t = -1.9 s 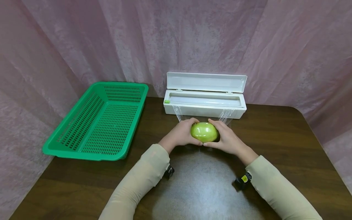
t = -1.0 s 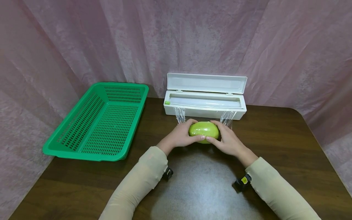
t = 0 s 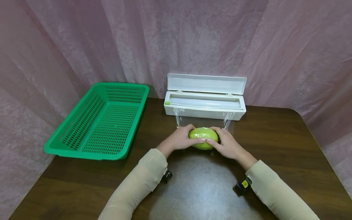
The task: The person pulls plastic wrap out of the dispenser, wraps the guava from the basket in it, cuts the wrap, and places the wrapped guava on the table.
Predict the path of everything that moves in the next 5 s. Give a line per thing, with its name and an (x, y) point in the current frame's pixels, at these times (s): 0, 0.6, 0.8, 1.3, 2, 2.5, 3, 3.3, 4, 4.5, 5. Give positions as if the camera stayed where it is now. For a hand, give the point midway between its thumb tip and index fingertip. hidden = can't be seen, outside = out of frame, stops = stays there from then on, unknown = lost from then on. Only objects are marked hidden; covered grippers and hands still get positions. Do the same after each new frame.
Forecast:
green guava: (203, 138) (203, 135) (203, 134) (201, 132) (193, 127) stops
clear plastic wrap sheet: (204, 122) (204, 121) (203, 121) (201, 120) (185, 120) stops
left hand: (198, 135) (199, 134) (198, 132) (196, 128) (184, 112) (176, 104) (171, 102) stops
right hand: (206, 134) (205, 134) (204, 132) (204, 128) (198, 116) (191, 110) (184, 107) (180, 103) (170, 102) (167, 103) (170, 103)

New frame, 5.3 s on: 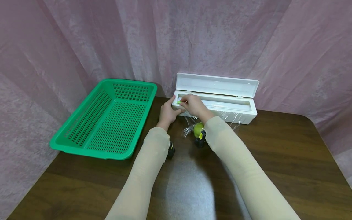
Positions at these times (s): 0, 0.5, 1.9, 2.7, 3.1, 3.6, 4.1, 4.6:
right hand: (178, 104) (179, 103) (183, 104) stops

